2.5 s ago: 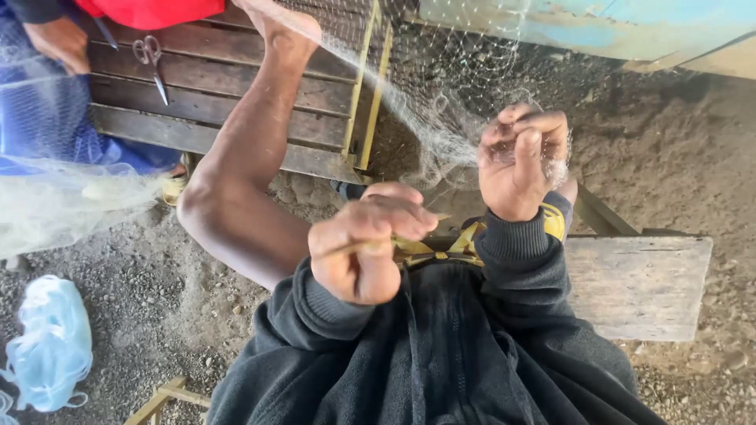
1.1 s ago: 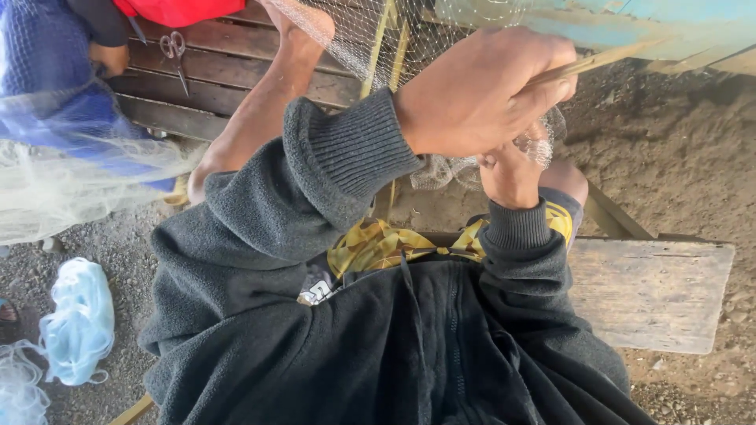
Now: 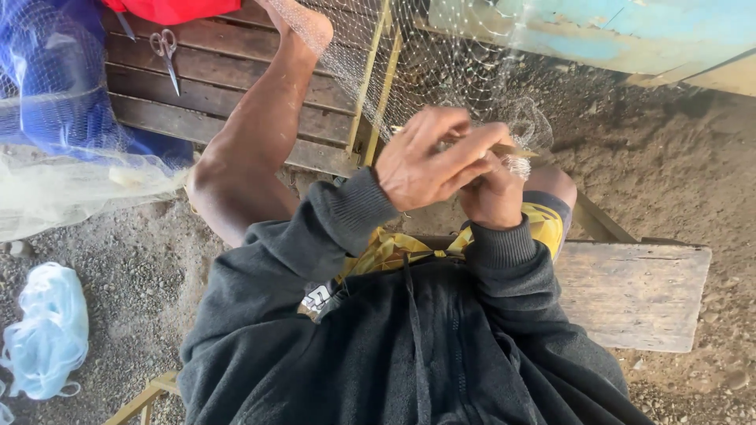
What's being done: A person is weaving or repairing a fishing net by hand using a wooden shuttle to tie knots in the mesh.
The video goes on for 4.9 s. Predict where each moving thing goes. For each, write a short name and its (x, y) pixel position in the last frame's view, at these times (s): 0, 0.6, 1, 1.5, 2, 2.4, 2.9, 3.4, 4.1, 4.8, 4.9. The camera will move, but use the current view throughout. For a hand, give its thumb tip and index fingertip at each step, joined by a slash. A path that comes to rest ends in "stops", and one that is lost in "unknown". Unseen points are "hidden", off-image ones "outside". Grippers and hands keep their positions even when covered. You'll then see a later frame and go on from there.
wooden netting shuttle: (467, 142) (378, 179) (415, 168) (448, 133) (431, 202) (432, 268) (444, 271) (461, 268) (500, 276) (443, 161) (435, 147)
white mesh fishing net: (443, 71) (446, 92) (452, 90) (445, 80) (460, 103) (451, 112) (453, 109) (445, 106) (450, 104) (450, 100) (448, 93)
left hand: (484, 154)/(499, 132) (398, 166)/(404, 133) (448, 174)/(472, 172) (489, 139)/(515, 145) (458, 197)/(478, 198) (441, 253)/(469, 231) (451, 257)/(486, 231) (470, 250)/(502, 228) (507, 248)/(540, 228) (441, 174)/(452, 160) (429, 154)/(442, 142)
right hand: (471, 139)/(464, 143) (481, 145)/(481, 142) (474, 158)/(473, 149) (474, 148)/(491, 144) (475, 159)/(467, 152) (464, 160)/(455, 144) (459, 160)/(448, 144) (450, 160)/(443, 147) (472, 154)/(455, 154) (507, 140)/(478, 132) (510, 140)/(481, 128)

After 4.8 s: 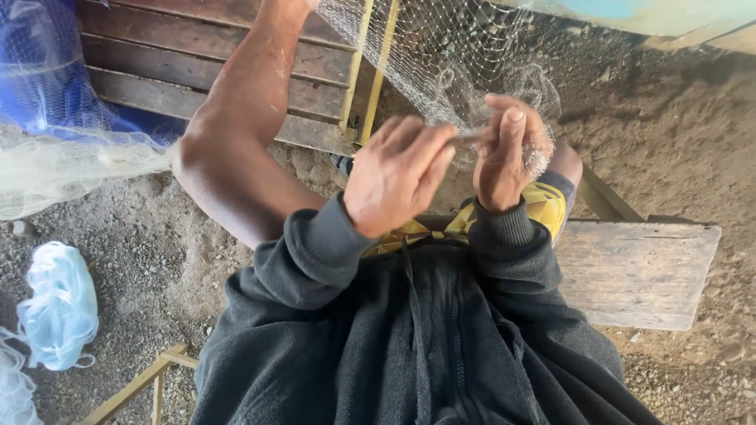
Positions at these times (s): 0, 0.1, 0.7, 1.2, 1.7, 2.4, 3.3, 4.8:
wooden netting shuttle: (446, 137) (438, 121) (454, 110) (460, 219) (411, 166) (436, 269) (462, 284) (538, 307)
white mesh fishing net: (455, 68) (453, 60) (449, 50) (441, 62) (442, 71) (445, 75) (442, 76) (442, 69)
left hand: (444, 151)/(456, 136) (431, 130)/(445, 116) (456, 111)/(475, 99) (458, 196)/(476, 203) (420, 167)/(423, 136) (462, 258)/(485, 242) (483, 272)/(509, 254) (544, 285)/(582, 267)
right hand: (517, 113)/(485, 104) (520, 113)/(489, 99) (517, 107)/(484, 98) (489, 119)/(470, 124) (487, 126)/(462, 123) (469, 137)/(456, 124) (445, 151)/(442, 133) (446, 149)/(438, 143)

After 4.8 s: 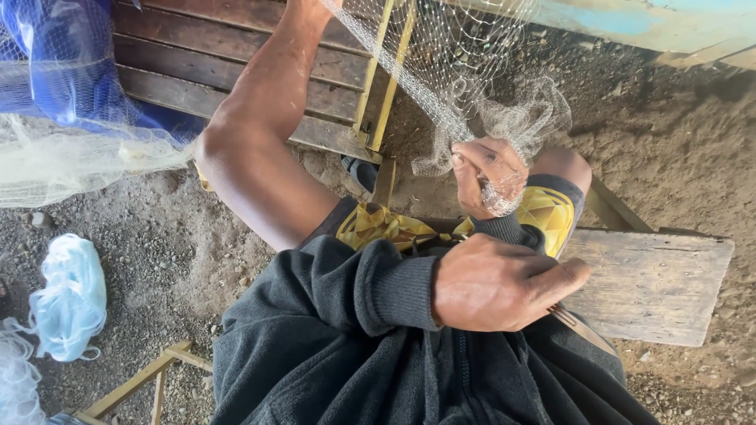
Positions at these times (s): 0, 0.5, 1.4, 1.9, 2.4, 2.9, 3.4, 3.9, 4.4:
wooden netting shuttle: (549, 307) (592, 286) (514, 190) (514, 208) (533, 233) (526, 196) (462, 156) (465, 157) (471, 129)
white mesh fishing net: (461, 73) (462, 69) (468, 64) (482, 68) (478, 70) (475, 39) (481, 21) (486, 16) (488, 41)
left hand: (556, 286)/(595, 268) (598, 271)/(630, 244) (519, 199)/(538, 175) (518, 213)/(539, 199) (538, 236)/(565, 222) (526, 200)/(551, 178) (475, 152)/(489, 148) (468, 155)/(485, 152) (471, 133)/(480, 119)
right hand: (462, 151)/(454, 145) (488, 131)/(480, 132) (525, 103)/(531, 86) (548, 95)/(548, 95) (534, 106)/(532, 109) (557, 89)/(552, 91) (595, 26)/(569, 21) outside (594, 41)/(576, 43)

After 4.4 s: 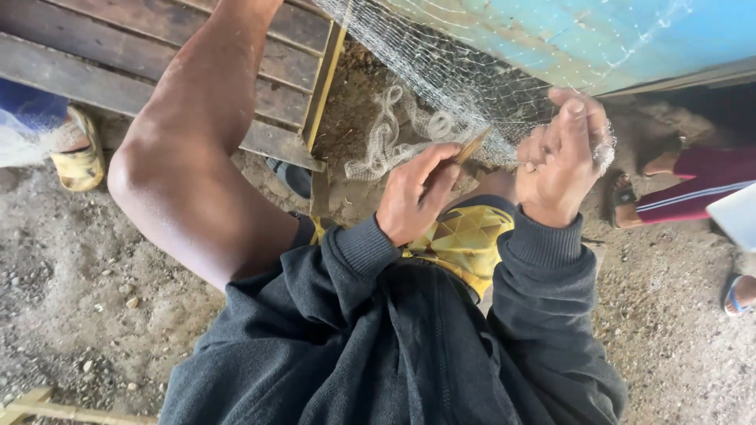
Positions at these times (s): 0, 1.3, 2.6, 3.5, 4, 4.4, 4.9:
wooden netting shuttle: (451, 163) (476, 161) (475, 147) (477, 153) (473, 151) (474, 161) (479, 153)
white mesh fishing net: (478, 83) (494, 106) (490, 102) (490, 104) (492, 103) stops
left hand: (453, 168)/(459, 153) (474, 167)/(480, 154) (477, 149)/(480, 132) (479, 155)/(481, 141) (477, 146)/(478, 129) (475, 161)/(477, 147) (483, 153)/(485, 139)
right hand: (581, 105)/(558, 101) (620, 129)/(598, 123) (606, 133)/(585, 130) (596, 135)/(578, 132) (594, 136)/(573, 134) (592, 136)/(571, 133) (587, 140)/(566, 137)

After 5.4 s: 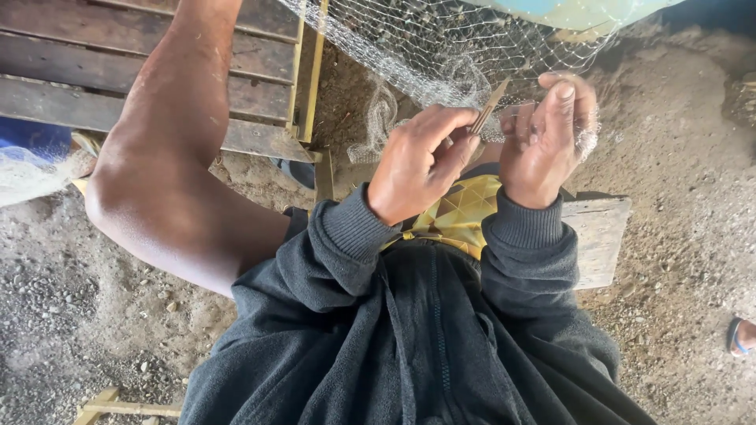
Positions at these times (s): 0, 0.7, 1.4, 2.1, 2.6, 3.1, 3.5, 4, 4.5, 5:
wooden netting shuttle: (470, 136) (469, 131) (467, 133) (479, 139) (433, 121) (470, 87) (478, 85) (481, 102) (555, 300) (497, 255)
white mesh fishing net: (461, 57) (464, 53) (456, 55) (459, 57) (463, 51) (476, 34) (454, 9) (429, 24) (444, 59) (453, 60)
left hand: (472, 139)/(474, 121) (470, 133)/(472, 115) (469, 132)/(471, 115) (476, 148)/(480, 134) (446, 122)/(464, 115) (476, 84)/(484, 80) (498, 93)/(508, 90) (522, 147)/(520, 142) (561, 314)/(569, 311) (508, 263)/(524, 254)
right hand: (567, 91)/(542, 88) (560, 98)/(541, 94) (560, 97)/(540, 92) (556, 97)/(535, 92) (560, 93)/(547, 90) (548, 99)/(534, 98) (511, 106)/(517, 117) (509, 128)/(495, 119) (528, 87)/(516, 89) (539, 84)/(530, 86)

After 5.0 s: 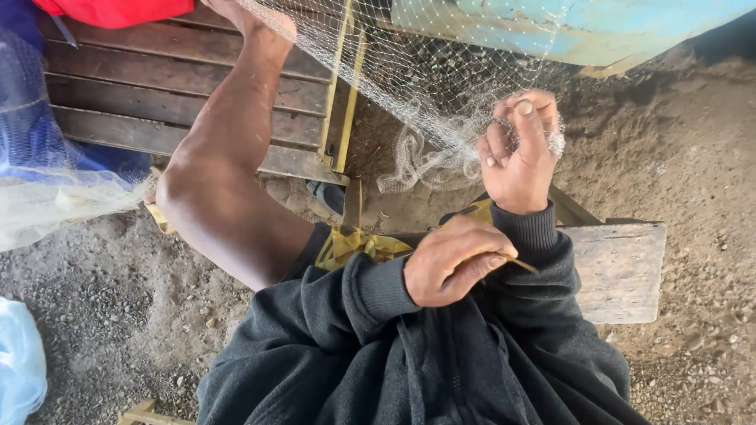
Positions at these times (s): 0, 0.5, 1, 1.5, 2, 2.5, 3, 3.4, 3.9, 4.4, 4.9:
wooden netting shuttle: (490, 251) (460, 180) (465, 158) (454, 144) (437, 149) (319, 175) (378, 114) (417, 94) (443, 128) (504, 248) (498, 274)
white mesh fishing net: (449, 85) (449, 87) (443, 80) (436, 76) (419, 77) (436, 91) (440, 73) (439, 65) (425, 70) (426, 94) (427, 103)
left hand: (501, 259)/(515, 251) (457, 181)/(471, 172) (465, 162)/(473, 149) (458, 146)/(463, 131) (453, 149)/(461, 137) (332, 159)/(345, 158) (432, 114)/(434, 115) (457, 116)/(461, 118) (475, 161)/(482, 157) (522, 295)/(531, 300) (518, 322)/(525, 333)
right hand: (525, 101)/(519, 104) (522, 112)/(515, 110) (516, 117)/(507, 113) (499, 122)/(491, 120) (471, 132)/(461, 134) (498, 131)/(494, 136) (498, 138)/(493, 140) (494, 135)/(490, 136) (480, 143)/(482, 142) (496, 137)/(474, 128) (477, 141)/(469, 138)

